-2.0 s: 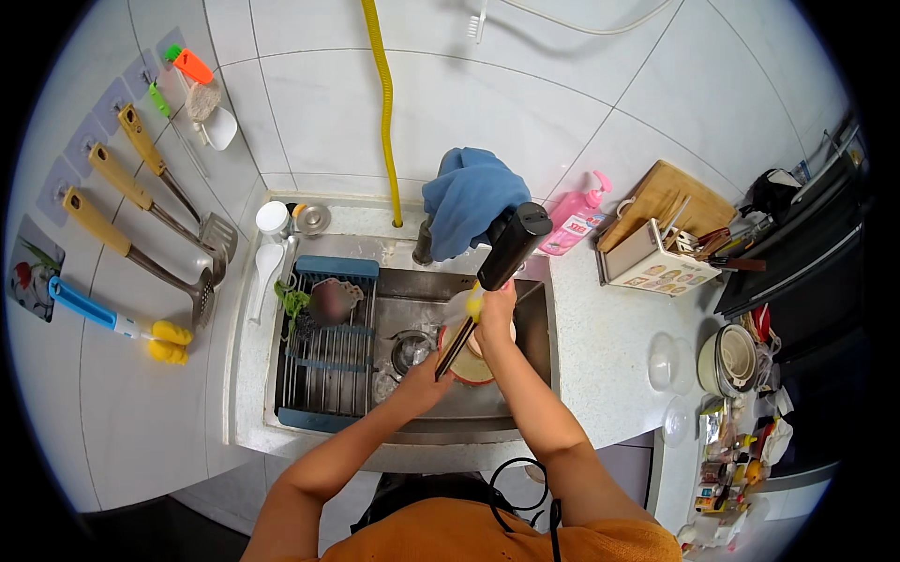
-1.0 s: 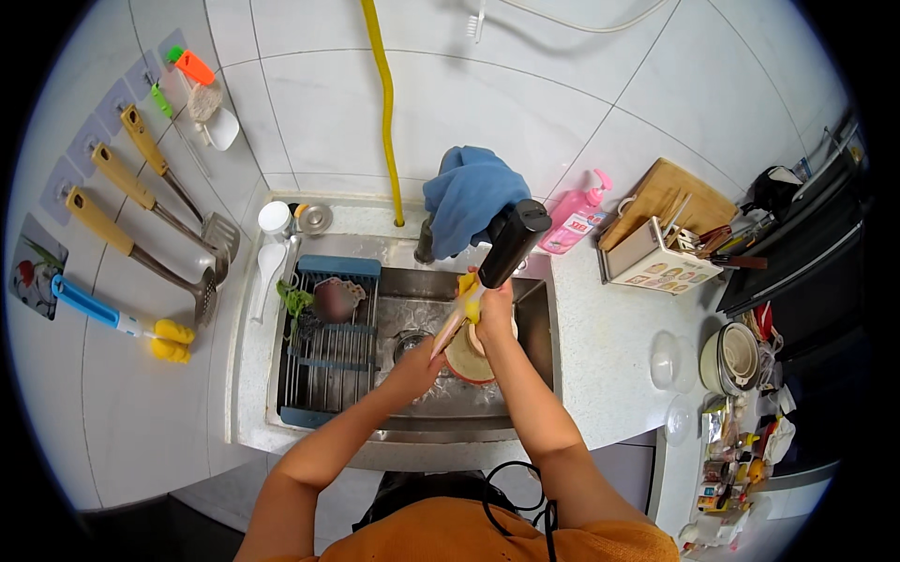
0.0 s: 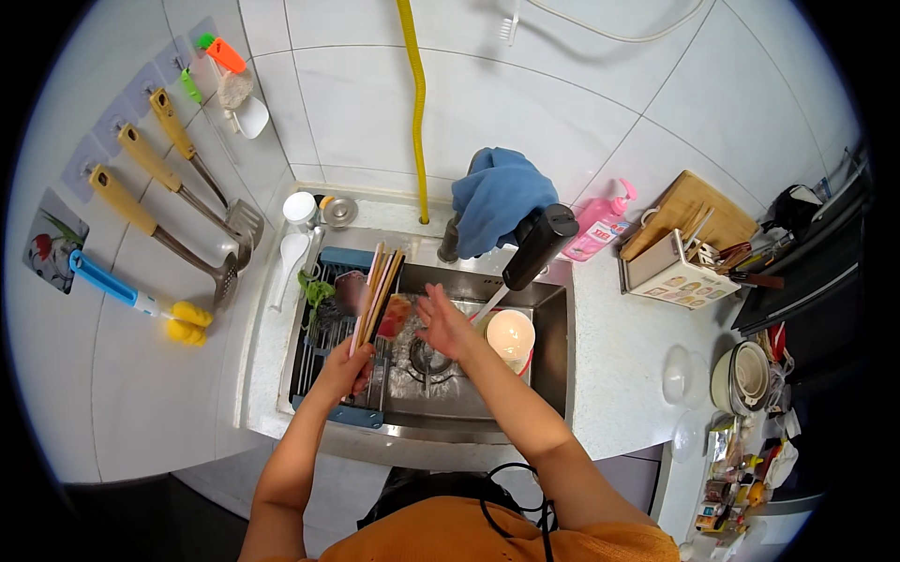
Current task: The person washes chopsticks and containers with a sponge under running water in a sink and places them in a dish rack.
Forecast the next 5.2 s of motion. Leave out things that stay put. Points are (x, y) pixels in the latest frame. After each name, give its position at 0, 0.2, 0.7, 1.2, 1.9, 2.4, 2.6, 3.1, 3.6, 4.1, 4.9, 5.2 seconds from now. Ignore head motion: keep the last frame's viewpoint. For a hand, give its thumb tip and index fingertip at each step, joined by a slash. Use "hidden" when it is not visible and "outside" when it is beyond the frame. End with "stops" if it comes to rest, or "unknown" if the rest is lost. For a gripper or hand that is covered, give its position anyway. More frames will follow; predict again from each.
bundle of chopsticks: (377, 298) (415, 312) (462, 323) (526, 304) (521, 310) (632, 342) (728, 328) (743, 275) (725, 269) (726, 261) (720, 257) (720, 257)
yellow and pink sponge: (392, 316) (349, 335) stops
metal spoon: hidden hidden hidden hidden hidden hidden hidden hidden hidden (403, 371) (402, 352) (332, 359)
left hand: (372, 349)/(373, 355) (398, 358)/(397, 362) (429, 326)/(444, 325) (443, 295)/(459, 303) (447, 300)/(459, 306) (468, 311)/(472, 318) (456, 329)/(461, 335) (442, 350)/(448, 351) (406, 366)/(410, 365) (427, 378)/(427, 381) (397, 382)/(401, 389) (334, 392)/(340, 400)
right hand: (440, 285)/(419, 289) (476, 283)/(444, 276) (506, 270)/(498, 268) (566, 270)/(557, 265) (523, 297)/(524, 294) (599, 326)/(597, 328) (695, 320)/(690, 319) (727, 261)/(726, 263) (713, 254)/(712, 255) (699, 259)/(709, 256) (541, 353)/(536, 345) (425, 346)/(419, 338)

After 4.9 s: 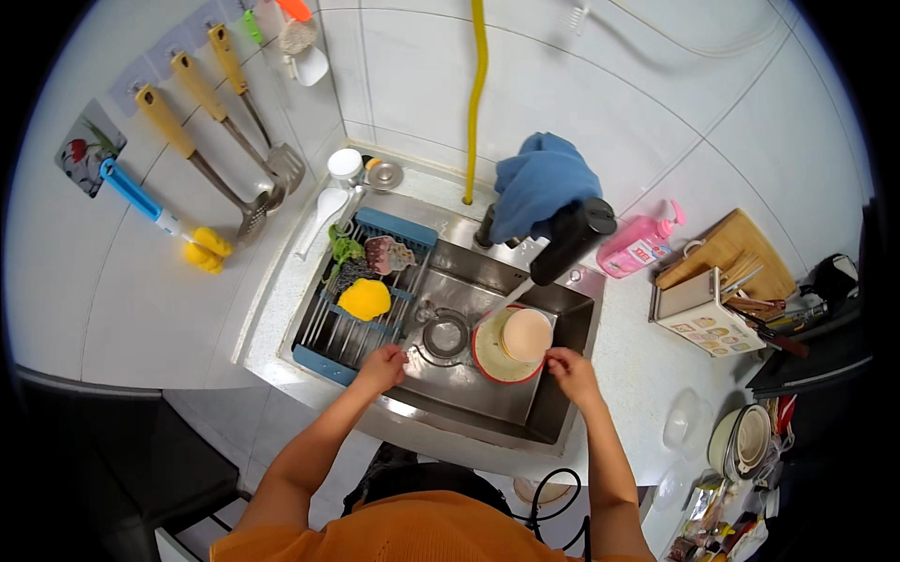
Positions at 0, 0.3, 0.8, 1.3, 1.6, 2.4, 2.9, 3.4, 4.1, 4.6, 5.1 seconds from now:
yellow and pink sponge: (364, 299) (364, 299) (365, 301) (471, 323) (529, 332) (511, 328) (514, 318) (504, 326) (497, 320) (500, 313) (531, 299)
metal spoon: (415, 326) (343, 317) (324, 320) (421, 319) (474, 319) (485, 335) (485, 332) (488, 327) (485, 342) (484, 340) (491, 328)
left hand: (403, 355)/(405, 364) (337, 350)/(342, 360) (317, 355)/(320, 365) (403, 341)/(399, 357) (458, 329)/(450, 344) (476, 343)/(470, 353) (479, 347)/(473, 360) (476, 348)/(471, 362) (478, 357)/(473, 367) (480, 354)/(473, 365) (472, 336)/(473, 347)
right hand: (553, 360)/(551, 352) (439, 326)/(435, 316) (378, 304)/(390, 275) (484, 323)/(488, 312) (538, 336)/(542, 319) (512, 348)/(506, 332) (508, 337)/(503, 322) (535, 320)/(517, 312) (502, 315)/(500, 302) (502, 302)/(500, 301) (530, 292)/(534, 285)

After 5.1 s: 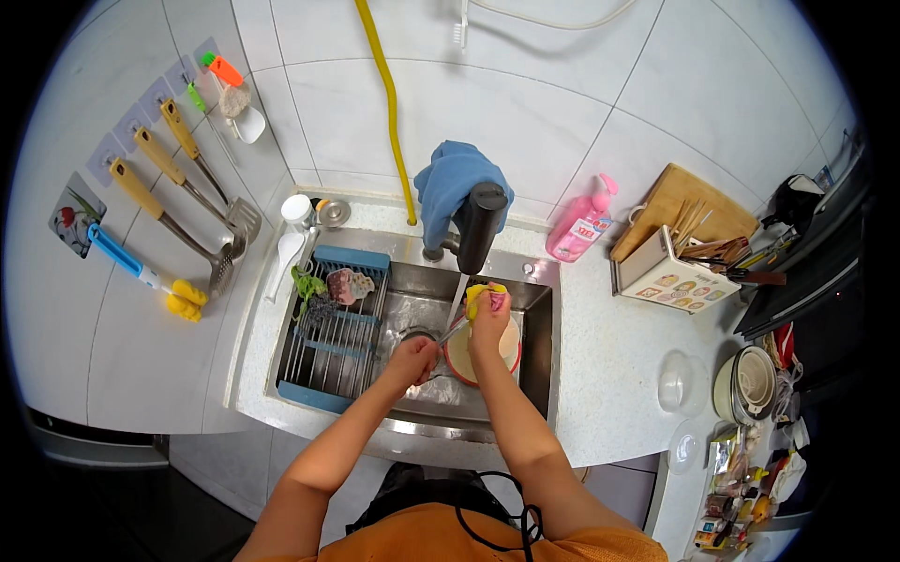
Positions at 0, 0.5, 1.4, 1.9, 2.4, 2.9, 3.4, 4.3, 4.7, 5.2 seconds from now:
yellow and pink sponge: (485, 298) (489, 289) (466, 321) (473, 313) (457, 318) (456, 317) (472, 308) (479, 328) (483, 332) (475, 321)
metal spoon: (451, 332) (460, 323) (424, 314) (433, 316) (442, 330) (442, 334) (451, 337) (440, 313) (430, 312) (449, 326)
left hand: (436, 342)/(439, 353) (440, 346)/(440, 357) (404, 308)/(402, 323) (412, 315)/(415, 330) (431, 336)/(432, 350) (437, 341)/(436, 354) (444, 354)/(442, 366) (424, 305)/(427, 309) (445, 332)/(449, 325) (446, 345)/(447, 350)
right hand: (484, 292)/(488, 285) (486, 281)/(487, 276) (461, 325)/(457, 300) (470, 308)/(475, 295) (459, 305)/(457, 304) (460, 302)/(458, 299) (466, 307)/(482, 279) (473, 319)/(481, 311) (475, 331)/(492, 315) (489, 305)/(474, 307)

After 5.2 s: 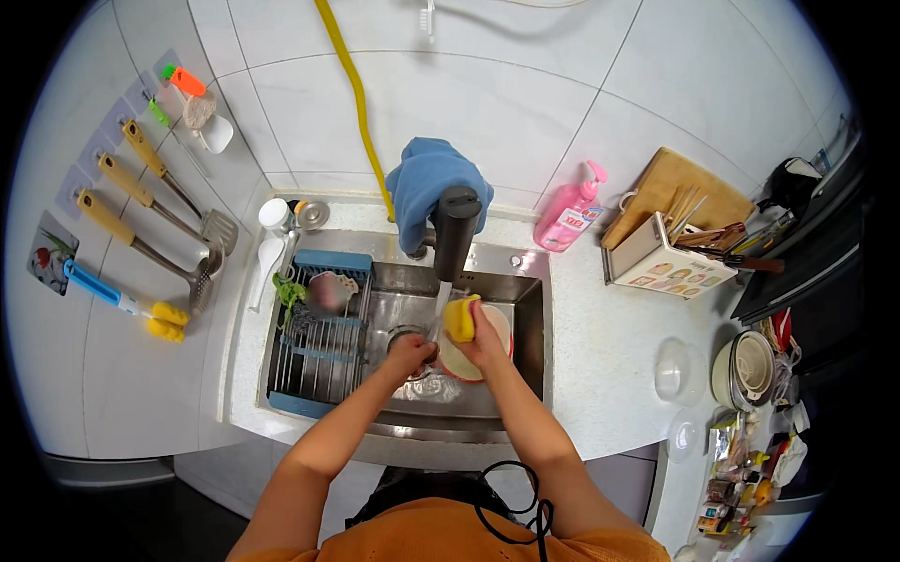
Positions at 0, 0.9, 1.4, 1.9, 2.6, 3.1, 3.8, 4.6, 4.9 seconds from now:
yellow and pink sponge: (461, 319) (466, 310) (501, 316) (518, 334) (456, 340) (430, 349) (409, 351) stops
metal spoon: (435, 326) (430, 343) (444, 308) (457, 303) (307, 332) (291, 357) (368, 375) (527, 364) (678, 301)
left hand: (433, 345)/(434, 351) (419, 361)/(425, 365) (430, 327)/(436, 330) (435, 326)/(440, 318) (303, 352)/(309, 347) (301, 390)/(299, 375) (353, 384)/(360, 382) (505, 368)/(508, 357) (470, 363)/(474, 361)
right hand: (475, 301)/(459, 304) (462, 303)/(462, 298) (497, 309)/(500, 300) (512, 331)/(515, 323) (456, 347)/(460, 327) (437, 353)/(439, 332) (445, 352)/(441, 338) (545, 368)/(551, 366) (673, 305)/(668, 309)

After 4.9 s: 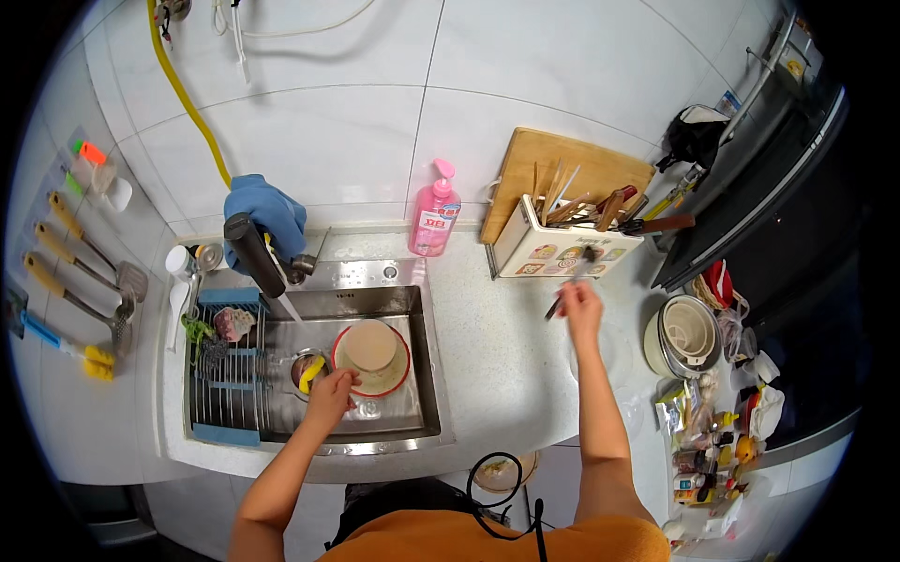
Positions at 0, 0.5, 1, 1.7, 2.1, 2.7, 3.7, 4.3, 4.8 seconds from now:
yellow and pink sponge: (309, 372) (309, 372) (309, 372) (309, 372) (315, 371) (299, 368) (364, 343) (309, 350) (300, 346)
metal spoon: (570, 282) (586, 219) (587, 223) hidden hidden hidden hidden hidden hidden
small blue and steel bowl: (311, 372) (311, 372) (311, 372) (318, 375) (320, 374) (309, 373) (299, 326) (328, 340) (322, 347)
left hand: (351, 376)/(358, 375) (351, 395)/(361, 400) (318, 398)/(320, 397) (308, 375)/(302, 364) (313, 381)/(307, 377) (305, 375)/(299, 376) (312, 347)/(302, 349) (309, 344)/(311, 356) (314, 355)/(317, 357)
right hand: (563, 287)/(560, 293) (573, 229)/(577, 224) (582, 228)/(586, 218) (521, 335)/(520, 321) (379, 380)/(369, 373) (339, 375)/(329, 355) (398, 361)/(391, 347) (350, 349)/(337, 324) (331, 356)/(327, 335)

